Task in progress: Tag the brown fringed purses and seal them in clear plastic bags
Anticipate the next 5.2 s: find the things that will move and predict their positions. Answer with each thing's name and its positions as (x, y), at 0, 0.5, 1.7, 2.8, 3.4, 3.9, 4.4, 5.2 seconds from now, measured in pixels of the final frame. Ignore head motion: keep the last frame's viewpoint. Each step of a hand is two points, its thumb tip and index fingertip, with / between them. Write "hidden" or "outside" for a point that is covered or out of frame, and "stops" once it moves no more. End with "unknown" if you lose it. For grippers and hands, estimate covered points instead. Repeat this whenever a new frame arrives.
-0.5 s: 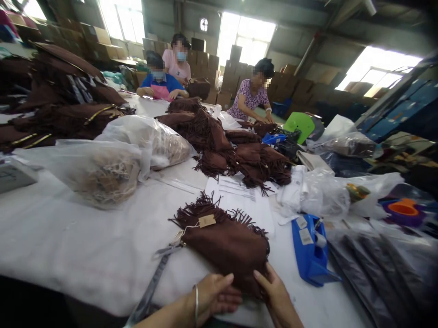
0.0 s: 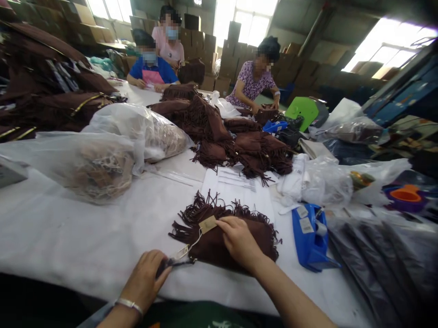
brown fringed purse: (226, 241) (226, 243) (233, 241) (225, 247) (234, 247) (239, 250) (232, 252) (231, 251)
left hand: (170, 266)/(167, 262) (157, 272)/(158, 272) unknown
right hand: (228, 234)/(220, 224) (197, 226)/(196, 226) (231, 264)/(223, 261) (217, 287)/(198, 267) (252, 308)/(240, 298) (274, 275)/(260, 264) unknown

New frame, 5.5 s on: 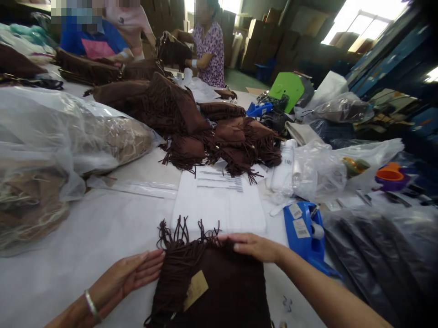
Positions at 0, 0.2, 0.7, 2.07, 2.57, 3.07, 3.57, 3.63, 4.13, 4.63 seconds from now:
brown fringed purse: (212, 284) (211, 286) (208, 279) (226, 283) stops
clear plastic bag: (219, 200) (219, 200) (219, 200) (221, 203) (219, 200) (225, 196) (220, 204) (220, 205) (220, 207) (223, 211)
left hand: (148, 253)/(163, 255) (149, 254)/(163, 255) (165, 241)/(178, 253) (204, 232)/(213, 218) (208, 216)/(207, 216) (214, 208)/(211, 210) (212, 195)/(210, 194) (214, 201)/(210, 197) (172, 209)/(179, 204) (194, 228)/(195, 227)
right hand: (234, 255)/(219, 246) outside/(221, 305) (211, 229)/(203, 248) unknown

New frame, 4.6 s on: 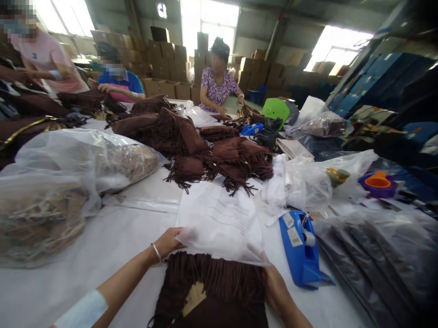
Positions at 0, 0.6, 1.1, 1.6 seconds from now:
brown fringed purse: (214, 293) (212, 313) outside outside
clear plastic bag: (220, 221) (215, 252) (212, 298) outside
left hand: (193, 236)/(194, 237) (162, 293)/(171, 282) outside outside
right hand: (264, 252)/(251, 247) (266, 287)/(258, 276) unknown

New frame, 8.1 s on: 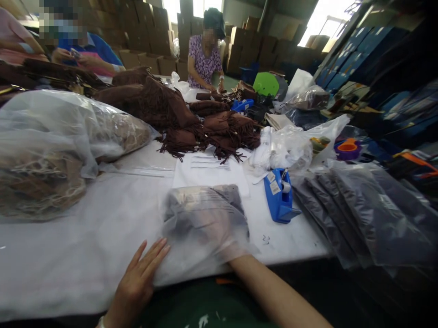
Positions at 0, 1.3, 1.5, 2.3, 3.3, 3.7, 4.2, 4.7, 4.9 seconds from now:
brown fringed purse: (204, 219) (201, 226) (201, 226) (205, 222) (203, 227) (201, 224) stops
strip of clear tape: hidden hidden hidden (296, 207) (299, 218) (201, 210) (211, 224) (213, 219) (217, 232)
left hand: (144, 276)/(168, 253) (149, 242)/(150, 239) (155, 229)/(153, 226) (207, 229)/(198, 225) (204, 226)/(199, 228) (203, 227)/(198, 229) (203, 227)/(198, 230) (203, 226)/(202, 224) (211, 236)/(214, 227)
right hand: (196, 237)/(194, 216) (246, 237)/(243, 239) (242, 233)/(243, 241) (312, 206)/(302, 205) (303, 220)/(320, 209) (216, 229)/(203, 208) (218, 232)/(223, 228) (226, 208)/(223, 202) (229, 230)/(226, 217)

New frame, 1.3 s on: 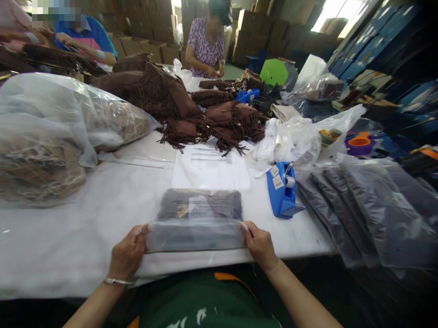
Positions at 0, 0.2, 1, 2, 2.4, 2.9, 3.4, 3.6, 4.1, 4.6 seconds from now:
clear plastic bag: (197, 223) (197, 222) (200, 214) (198, 220) (197, 218) (199, 219) (198, 218) stops
strip of clear tape: hidden hidden (299, 201) (302, 212) (198, 201) (209, 216) (210, 210) (213, 223) (213, 232) (173, 221)
left hand: (145, 231)/(147, 229) (152, 219)/(150, 216) (204, 221)/(196, 216) (201, 217)/(196, 219) (200, 218)/(196, 220) (201, 218)/(196, 221) (200, 217)/(199, 215) (207, 227)/(210, 218) (206, 234)/(212, 234) (159, 225)/(155, 222)
right hand: (245, 229)/(241, 231) (241, 225)/(241, 234) (316, 200)/(305, 199) (305, 214)/(324, 203) (214, 221)/(200, 199) (216, 223)/(221, 220) (224, 200)/(221, 194) (226, 222)/(223, 209) (221, 230)/(217, 217) (187, 220)/(193, 222)

